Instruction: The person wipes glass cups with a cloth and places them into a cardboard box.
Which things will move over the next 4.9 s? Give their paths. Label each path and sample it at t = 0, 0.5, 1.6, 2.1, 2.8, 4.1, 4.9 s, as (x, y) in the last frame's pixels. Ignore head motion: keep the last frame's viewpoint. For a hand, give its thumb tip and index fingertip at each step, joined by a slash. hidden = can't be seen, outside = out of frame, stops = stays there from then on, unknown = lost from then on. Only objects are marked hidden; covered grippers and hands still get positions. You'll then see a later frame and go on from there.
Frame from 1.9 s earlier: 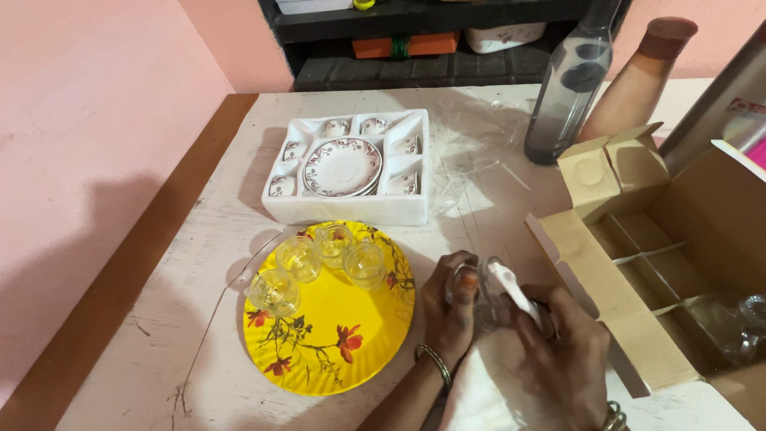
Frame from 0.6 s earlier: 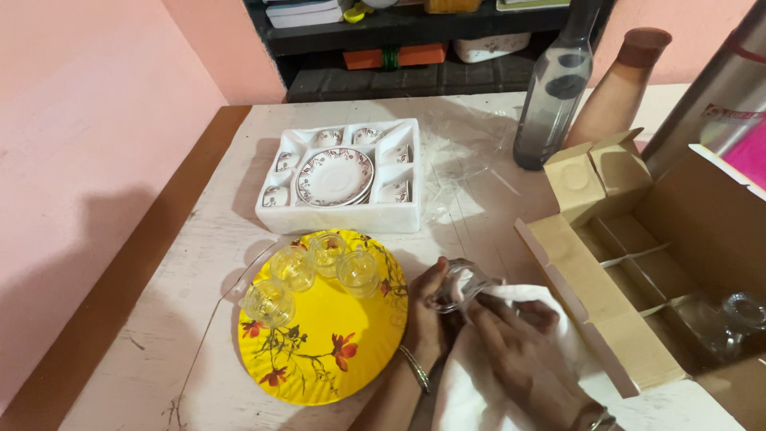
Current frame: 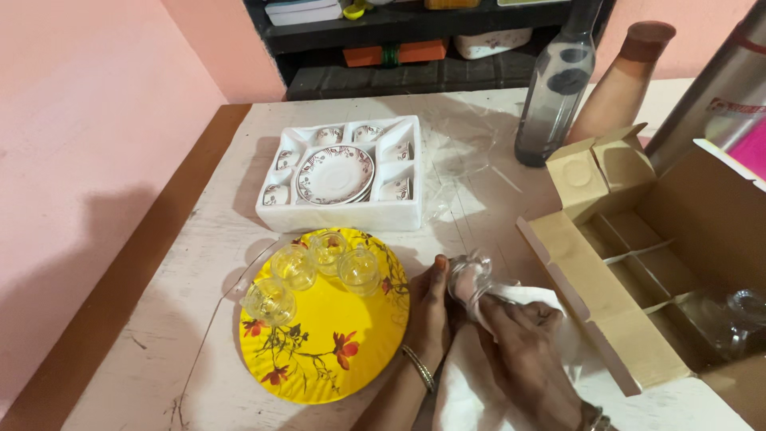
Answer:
right hand: (484, 333)/(481, 297) (482, 330)/(480, 296) (483, 331)/(486, 299) (485, 326)/(483, 293) (483, 345)/(474, 304) (484, 329)/(480, 306) (499, 312)/(492, 299)

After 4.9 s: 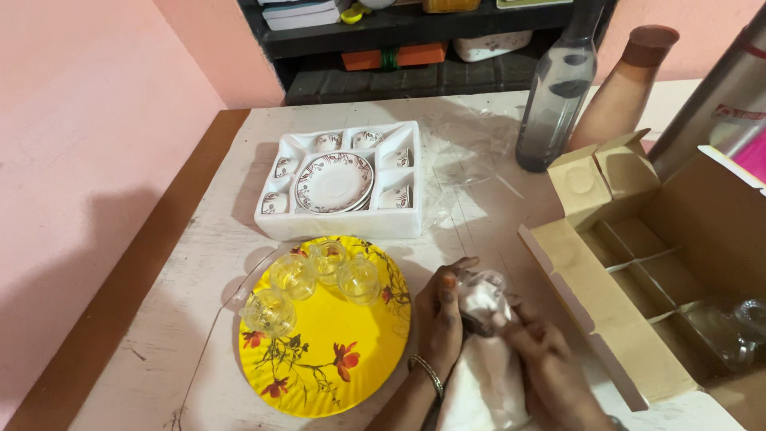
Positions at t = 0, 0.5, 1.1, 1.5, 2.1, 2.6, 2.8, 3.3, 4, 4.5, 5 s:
clear glass cup with handle: (481, 303) (476, 300) (474, 306) (484, 311) (473, 305) (466, 304) (475, 301) (476, 304) (478, 313) (471, 308) (483, 314)
white cloth: (485, 374) (480, 383) (480, 390) (491, 379) (483, 380) stops
left hand: (448, 273)/(474, 268) (446, 271)/(481, 284) (442, 274)/(476, 288) (443, 280)/(478, 284) (434, 277)/(470, 278) (432, 274)/(465, 291) (433, 274)/(470, 279) (446, 272)/(470, 295) (440, 281)/(474, 290) (429, 277)/(462, 288) (449, 281)/(480, 289)
right hand: (503, 327)/(496, 312) (475, 351)/(479, 310) (485, 351)/(485, 318) (511, 325)/(506, 322) (494, 330)/(496, 312) (477, 363)/(476, 313) (496, 333)/(490, 315) (482, 351)/(483, 316) (502, 322)/(481, 313) (477, 353)/(478, 325) (508, 319)/(496, 308)

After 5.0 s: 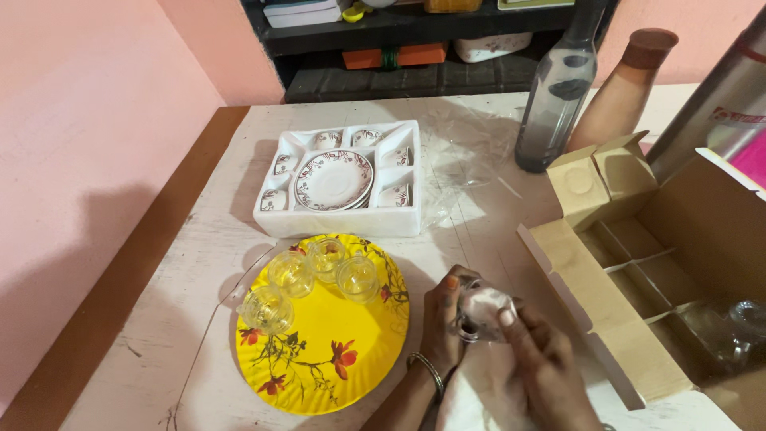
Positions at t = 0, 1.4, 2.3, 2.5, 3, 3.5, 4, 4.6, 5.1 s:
clear glass cup with handle: (482, 312) (482, 309) (472, 307) (472, 306) (473, 305) (473, 308) (474, 311) (469, 311) (483, 296)
left hand: (448, 279)/(479, 287) (451, 274)/(472, 277) (449, 275)/(475, 291) (446, 274)/(471, 286) (446, 273)/(474, 288) (443, 275)/(468, 285) (435, 276)/(472, 282) (446, 276)/(474, 284) (455, 282)/(477, 260)
right hand: (507, 317)/(494, 307) (505, 323)/(484, 310) (480, 364)/(476, 325) (508, 326)/(487, 309) (477, 349)/(474, 322) (481, 339)/(486, 310) (490, 336)/(494, 317) (484, 349)/(482, 315) (498, 326)/(496, 295)

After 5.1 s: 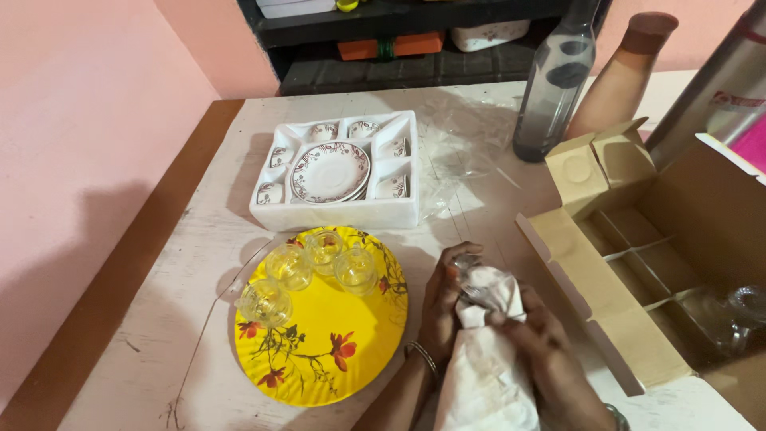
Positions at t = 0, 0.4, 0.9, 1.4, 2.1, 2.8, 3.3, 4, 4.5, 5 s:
clear glass cup with handle: (481, 286) (476, 291) (478, 288) (483, 306) (493, 295) (482, 303) (472, 303) stops
white cloth: (485, 365) (483, 377) (483, 383) (482, 383) (498, 376) (485, 378) (474, 388) (473, 387) (483, 378) (472, 383)
left hand: (453, 272)/(475, 250) (450, 266)/(475, 259) (452, 260)/(474, 256) (453, 270)/(477, 272) (465, 273)/(483, 263) (455, 272)/(477, 266) (453, 271)/(480, 277) stops
right hand: (496, 315)/(494, 285) (494, 326)/(494, 284) (487, 333)/(482, 293) (489, 337)/(481, 305) (515, 312)/(517, 305) (494, 326)/(491, 300) (472, 352)/(482, 292) (473, 350)/(483, 289) (492, 386)/(483, 328) (475, 347)/(481, 305)

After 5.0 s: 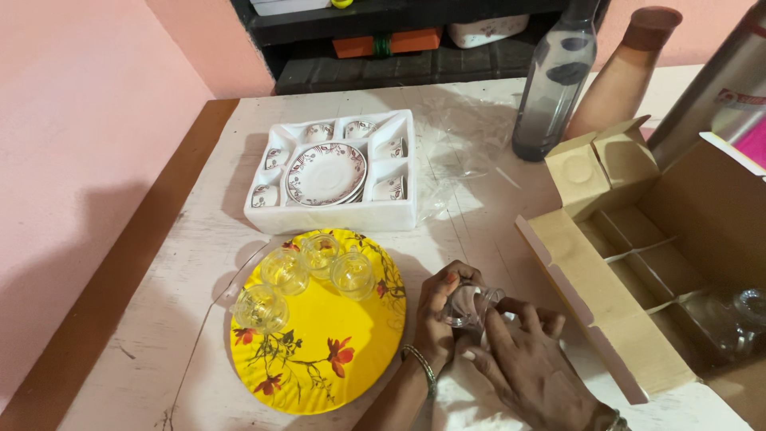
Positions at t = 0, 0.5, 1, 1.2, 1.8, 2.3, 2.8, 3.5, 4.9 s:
clear glass cup with handle: (468, 306) (471, 309) (488, 293) (481, 292) (478, 293) (475, 297) (477, 293) (480, 309) (430, 259)
white cloth: (472, 388) (482, 383) (488, 382) (482, 388) (477, 390) (481, 394) (482, 400) (502, 411) (522, 364)
left hand: (449, 273)/(473, 284) (450, 272)/(473, 285) (454, 272)/(478, 264) (456, 272)/(481, 264) (446, 266)/(474, 262) (444, 269)/(467, 276) (444, 266)/(474, 274) (444, 270)/(478, 274) (397, 256)/(431, 251)
right hand: (473, 351)/(480, 307) (504, 327)/(498, 311) (501, 314)/(490, 293) (484, 331)/(483, 297) (475, 353)/(478, 300) (475, 340)/(478, 295) (487, 335)/(489, 308) (494, 332)/(485, 315) (542, 314)/(534, 279)

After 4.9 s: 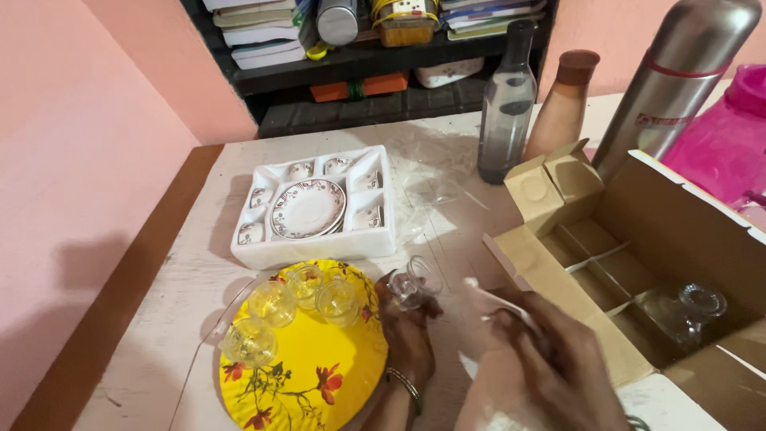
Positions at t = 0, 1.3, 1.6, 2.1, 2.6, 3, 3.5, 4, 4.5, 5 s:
clear glass cup with handle: (410, 287) (463, 302) (439, 278) (396, 263) (320, 305) (314, 352) (317, 365) (306, 363) (304, 372) (279, 383)
white cloth: (497, 377) (474, 385) (462, 403) (454, 421) outside outside stops
left hand: (379, 287)/(411, 280) (450, 299)/(456, 290) (442, 289)/(428, 271) (419, 278)/(403, 272) (326, 321)/(327, 305) (315, 376)/(319, 359) (329, 385)/(325, 371) (305, 393)/(310, 375) (321, 396)/(317, 385) (259, 428)/(277, 394)
right hand: (510, 329)/(500, 297) (466, 331)/(470, 301) (451, 350)/(470, 294) (442, 364)/(433, 328) stops

